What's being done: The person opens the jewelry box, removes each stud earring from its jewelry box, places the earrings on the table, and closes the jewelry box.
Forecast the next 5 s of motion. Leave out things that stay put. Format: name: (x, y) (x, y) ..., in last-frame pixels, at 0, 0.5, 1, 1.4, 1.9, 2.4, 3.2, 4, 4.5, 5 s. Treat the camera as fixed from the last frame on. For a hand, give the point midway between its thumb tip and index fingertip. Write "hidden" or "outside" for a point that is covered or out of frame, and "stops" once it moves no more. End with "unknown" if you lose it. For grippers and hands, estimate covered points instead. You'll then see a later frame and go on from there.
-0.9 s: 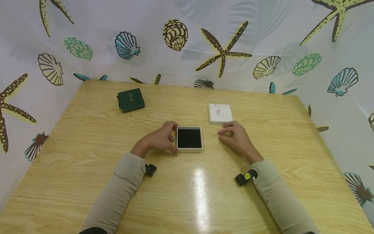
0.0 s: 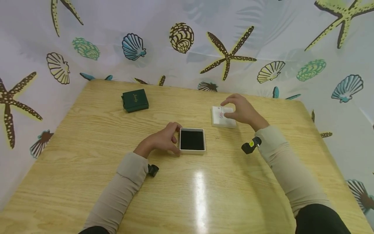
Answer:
white jewelry box lid with pink lettering: (223, 116) (221, 116) (220, 116) (218, 115) (217, 114) (215, 116) (203, 125) (194, 132) (192, 135) (190, 137)
white jewelry box base with black insert: (192, 141) (192, 141) (192, 141) (192, 141) (192, 141) (192, 141) (192, 141) (190, 149) (190, 150) (189, 152)
right hand: (222, 111) (216, 116) (216, 115) (216, 115) (214, 115) (212, 117) (200, 125) (191, 133) (189, 135) (187, 136)

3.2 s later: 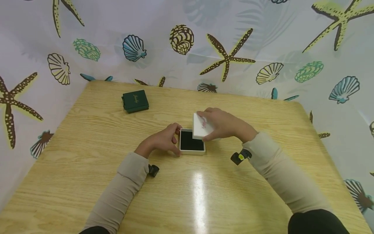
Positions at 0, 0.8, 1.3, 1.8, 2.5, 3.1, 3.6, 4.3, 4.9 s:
white jewelry box lid with pink lettering: (203, 125) (194, 133) (192, 135) (190, 137) (190, 138) stops
white jewelry box base with black insert: (192, 142) (190, 149) (190, 151) (189, 153) (188, 153) (188, 153) (187, 154) (187, 154) (192, 154)
right hand: (200, 126) (191, 134) (189, 135) (187, 137) (187, 138) (187, 139) (186, 140) (186, 140) (196, 135)

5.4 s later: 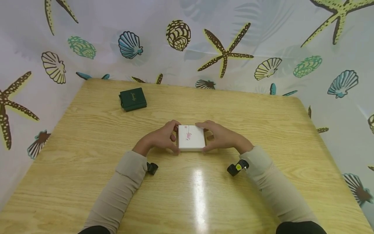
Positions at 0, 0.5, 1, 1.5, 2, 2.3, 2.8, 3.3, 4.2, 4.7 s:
white jewelry box lid with pink lettering: (191, 137) (191, 137) (191, 137) (192, 137) (193, 137) (196, 136) (197, 137) (199, 136) (218, 118) (220, 118)
white jewelry box base with black insert: (191, 151) (191, 151) (191, 151) (192, 151) (193, 151) (196, 150) (197, 152) (199, 150) (216, 130) (218, 130)
left hand: (182, 137) (182, 137) (182, 137) (182, 137) (184, 136) (186, 135) (188, 137) (188, 136) (184, 129) (176, 121)
right hand: (199, 136) (199, 137) (198, 137) (199, 137) (200, 136) (203, 135) (201, 136) (202, 135) (219, 118) (221, 118)

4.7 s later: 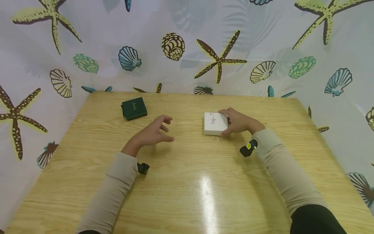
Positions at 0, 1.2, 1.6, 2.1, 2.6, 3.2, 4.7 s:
green jewelry box lid with gold lettering: (134, 107) (136, 107) (136, 107) (137, 109) (137, 112) (144, 119) (180, 142)
green jewelry box base with black insert: (137, 116) (140, 116) (140, 116) (142, 118) (142, 121) (148, 128) (184, 154)
left hand: (175, 127) (138, 107) (138, 108) (139, 111) (138, 114) (145, 119) (180, 142)
right hand: (219, 122) (221, 122) (219, 123) (214, 123) (209, 124) (202, 126) (190, 137)

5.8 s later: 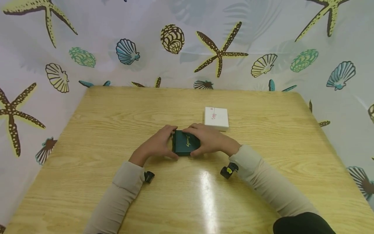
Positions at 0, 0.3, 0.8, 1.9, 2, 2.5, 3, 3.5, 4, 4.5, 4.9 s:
green jewelry box lid with gold lettering: (186, 142) (186, 141) (187, 142) (188, 139) (188, 139) (188, 129) (187, 117) stops
green jewelry box base with black insert: (185, 154) (183, 154) (183, 154) (184, 154) (184, 154) (189, 148) (188, 143) stops
right hand: (187, 141) (184, 142) (185, 141) (186, 140) (186, 139) (186, 129) (186, 116) (189, 113) (189, 115) (188, 115) (187, 112)

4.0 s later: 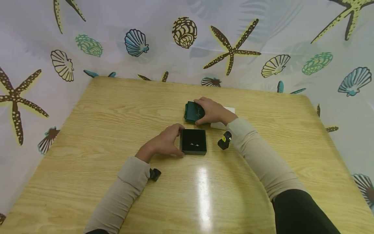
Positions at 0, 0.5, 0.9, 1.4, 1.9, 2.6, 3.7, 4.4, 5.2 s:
right hand: (195, 112) (194, 112) (193, 109) (199, 124) (200, 140) (198, 145) stops

